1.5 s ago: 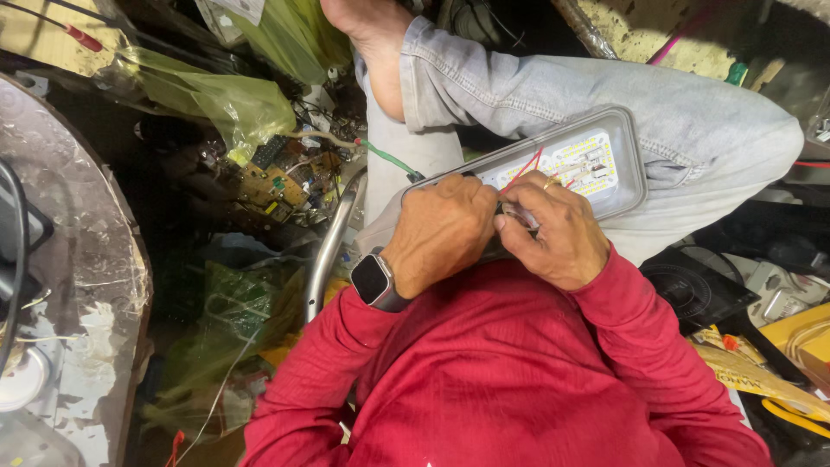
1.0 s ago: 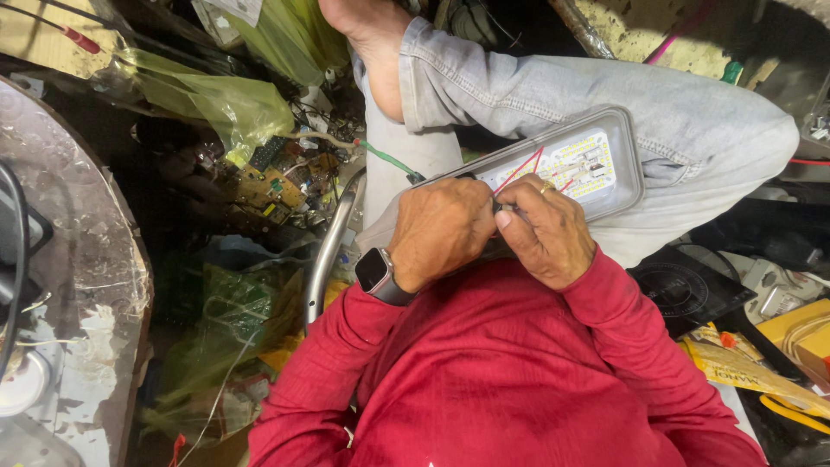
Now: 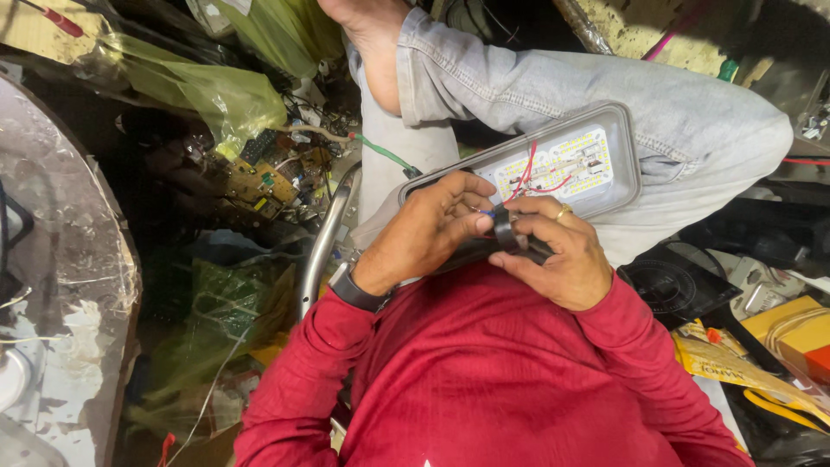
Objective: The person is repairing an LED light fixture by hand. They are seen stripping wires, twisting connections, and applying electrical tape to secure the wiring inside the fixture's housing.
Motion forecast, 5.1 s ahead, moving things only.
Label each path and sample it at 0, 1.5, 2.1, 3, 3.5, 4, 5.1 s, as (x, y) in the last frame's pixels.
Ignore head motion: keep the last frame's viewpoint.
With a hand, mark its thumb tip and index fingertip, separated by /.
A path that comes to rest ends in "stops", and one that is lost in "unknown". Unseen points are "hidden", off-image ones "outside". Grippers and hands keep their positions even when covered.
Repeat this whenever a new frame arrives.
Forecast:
black electrical tape roll: (506, 228) (513, 209) (517, 225) (523, 234) (513, 238) (507, 237) (528, 238)
red and blue spliced wires: (517, 187) (526, 191) (511, 187) (513, 186) (508, 205) (511, 191) (509, 196)
left hand: (490, 221)/(492, 191) (494, 218)/(497, 197) (493, 209)/(487, 200) (500, 206)/(495, 204) (489, 209)/(498, 204) (483, 236)/(491, 219) (488, 220)/(482, 216)
right hand: (495, 261)/(509, 228) (498, 234)/(506, 191) (505, 234)/(508, 207) (501, 246)/(513, 213) (498, 259)/(507, 220) (511, 247)/(510, 220) (476, 287)/(500, 280)

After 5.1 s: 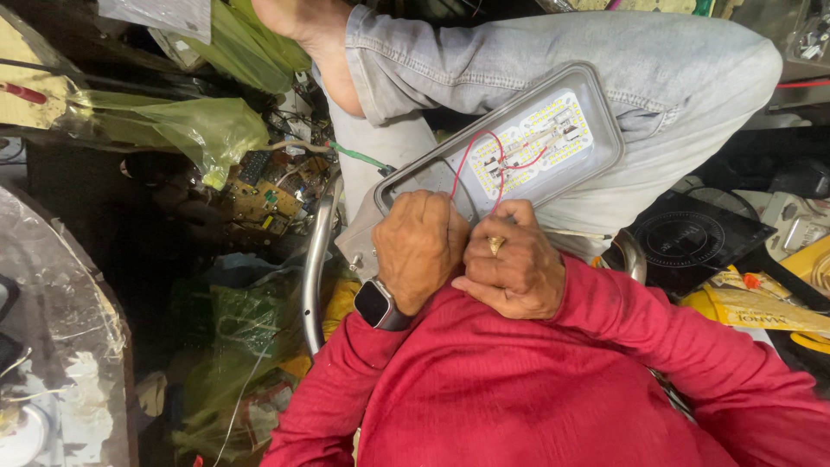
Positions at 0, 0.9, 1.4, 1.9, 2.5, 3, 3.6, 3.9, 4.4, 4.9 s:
black electrical tape roll: (499, 223) (511, 194) (517, 197) (532, 197) hidden hidden (494, 231) hidden hidden hidden
red and blue spliced wires: (472, 184) (471, 196) (473, 201) (477, 207) (474, 207) (482, 211) (477, 190) (479, 199) (475, 213) (477, 215)
left hand: (457, 212)/(449, 210) (485, 245)/(446, 170) (463, 224)/(445, 178) (468, 251)/(434, 173) (447, 225)/(451, 184) (460, 213)/(478, 199) (461, 214)/(466, 200) (469, 236)/(469, 214) (466, 246)/(463, 229) (467, 250)/(464, 235)
right hand: (458, 282)/(478, 272) (477, 192)/(485, 194) (480, 197)/(483, 199) (493, 198)/(494, 197) (466, 252)/(467, 238) (506, 226)/(508, 213) (468, 238)/(483, 214) (480, 234)/(484, 224) (485, 236)/(484, 228) (486, 247)/(479, 233)

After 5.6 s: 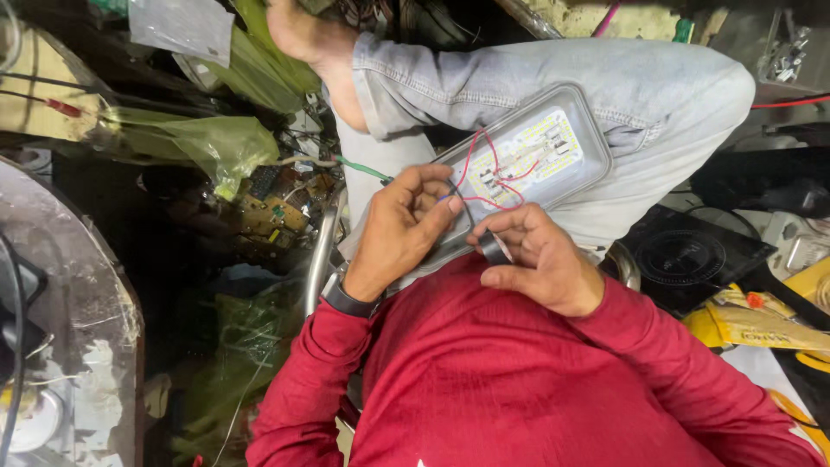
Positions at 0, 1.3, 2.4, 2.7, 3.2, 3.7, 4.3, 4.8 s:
black electrical tape roll: (495, 249) (510, 224) (492, 194) (488, 200) (494, 211) stops
red and blue spliced wires: (469, 195) (503, 178) (484, 161) (489, 165) (490, 170) (488, 170) (488, 172) (485, 179)
left hand: (456, 204)/(449, 180) (448, 224)/(492, 186) (464, 201)/(463, 187) (459, 200)/(451, 191) (459, 222)/(473, 193) (461, 245)/(471, 191) (466, 226)/(467, 206) (457, 217)/(457, 212)
right hand: (489, 279)/(493, 229) (481, 227)/(492, 217) (489, 222)/(491, 210) (497, 219)/(495, 215) (492, 237)/(494, 217) (493, 236)/(496, 221) (490, 237)/(499, 222) (491, 215)/(505, 179)

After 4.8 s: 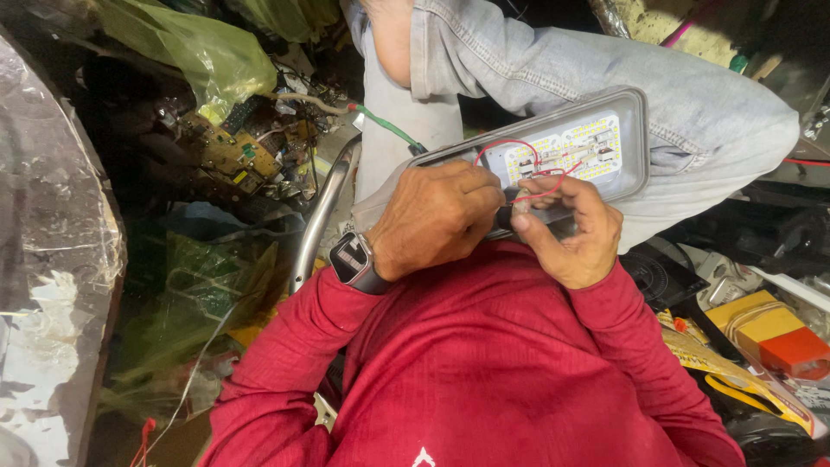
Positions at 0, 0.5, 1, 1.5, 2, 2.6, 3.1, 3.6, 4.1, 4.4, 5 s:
black electrical tape roll: (517, 211) (519, 204) (511, 211) (514, 212) (510, 217) (513, 231) (518, 215) (507, 180) (497, 172) (504, 177) (517, 195)
red and blue spliced wires: (525, 175) (522, 164) (518, 166) (522, 165) (526, 174) (520, 180) (511, 175) (504, 197) (513, 193) (507, 196) (523, 166)
left hand: (489, 212)/(492, 207) (491, 218)/(502, 195) (486, 209)/(481, 199) (489, 216)/(488, 195) (495, 200)/(496, 130) (504, 207)/(508, 193) (502, 198)/(497, 198) (500, 209)/(491, 196) (495, 199)/(483, 182) (495, 204)/(473, 154) (498, 210)/(502, 190)
right hand: (518, 214)/(541, 179) (506, 220)/(520, 175) (499, 231)/(511, 192) (504, 233)/(521, 189) (506, 236)/(522, 222) (508, 244)/(519, 241) (504, 238)/(526, 210) (516, 176)/(522, 161) (511, 216)/(521, 195) (503, 208)/(513, 201) (511, 221)/(522, 210)

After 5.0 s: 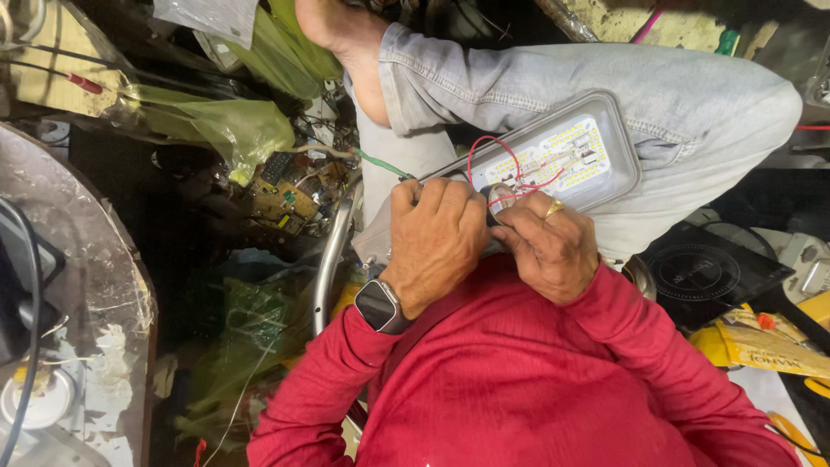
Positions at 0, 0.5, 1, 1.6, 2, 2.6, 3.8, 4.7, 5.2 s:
black electrical tape roll: (497, 202) (502, 217) (498, 229) (494, 234) (499, 230) (490, 202) (492, 203) (486, 194) (491, 188)
red and blue spliced wires: (497, 175) (499, 182) (491, 200) (481, 201) (484, 190) (472, 174) (469, 181) (465, 177) (468, 170)
left hand: (480, 219)/(479, 201) (483, 211)/(498, 190) (479, 222)/(480, 214) (469, 218)/(462, 218) (479, 215)/(470, 211) (481, 229)/(478, 221) (474, 223)/(469, 214) (477, 224)/(472, 217) (461, 214)/(484, 180)
right hand: (496, 228)/(503, 217) (500, 242)/(510, 233) (503, 241)/(515, 239) (504, 266)/(508, 250) (510, 268)/(505, 237) (479, 185)/(507, 187) (480, 208)/(485, 188) (489, 190)/(509, 210) (492, 181)/(502, 199)

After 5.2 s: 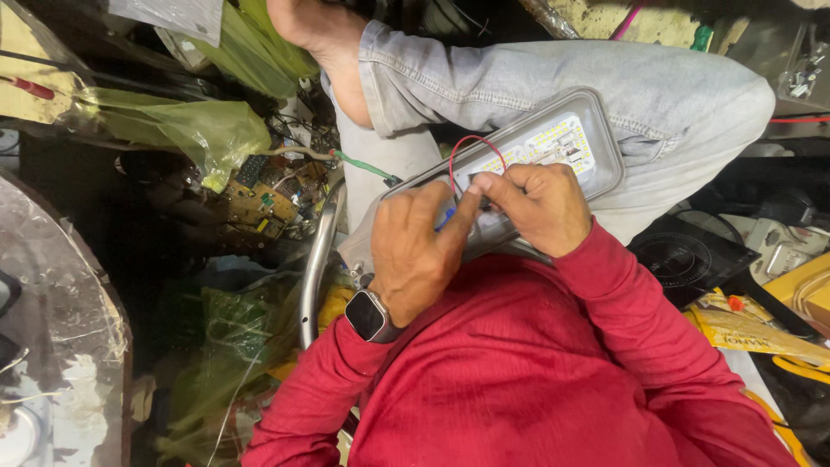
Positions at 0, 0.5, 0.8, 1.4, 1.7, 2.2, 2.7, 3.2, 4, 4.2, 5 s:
black electrical tape roll: (482, 187) (479, 168) (486, 164) (483, 193) (494, 194) (497, 205) (501, 208) (497, 216) (491, 221) (487, 221) (495, 183)
red and blue spliced wires: (460, 171) (463, 148) (467, 148) (474, 163) (481, 163) (484, 170) (486, 164) (485, 174) (475, 194) (479, 195) (477, 180)
left hand: (455, 216)/(477, 181) (458, 199)/(461, 167) (460, 198)/(463, 170) (459, 206)/(467, 183) (473, 200)/(474, 185) (479, 201)/(467, 188) (479, 193)/(476, 181) (472, 191)/(470, 185) (442, 171)/(438, 140) (453, 206)/(445, 168) (469, 208)/(475, 188)
right hand: (484, 180)/(494, 197) (491, 197)/(497, 170) (496, 207)/(506, 180) (484, 217)/(484, 206) (479, 227)/(493, 201) (488, 213)/(487, 184) (496, 222)/(495, 188) (482, 227)/(489, 194) (474, 244)/(506, 196) (475, 246)/(507, 234) (501, 209)/(500, 199)

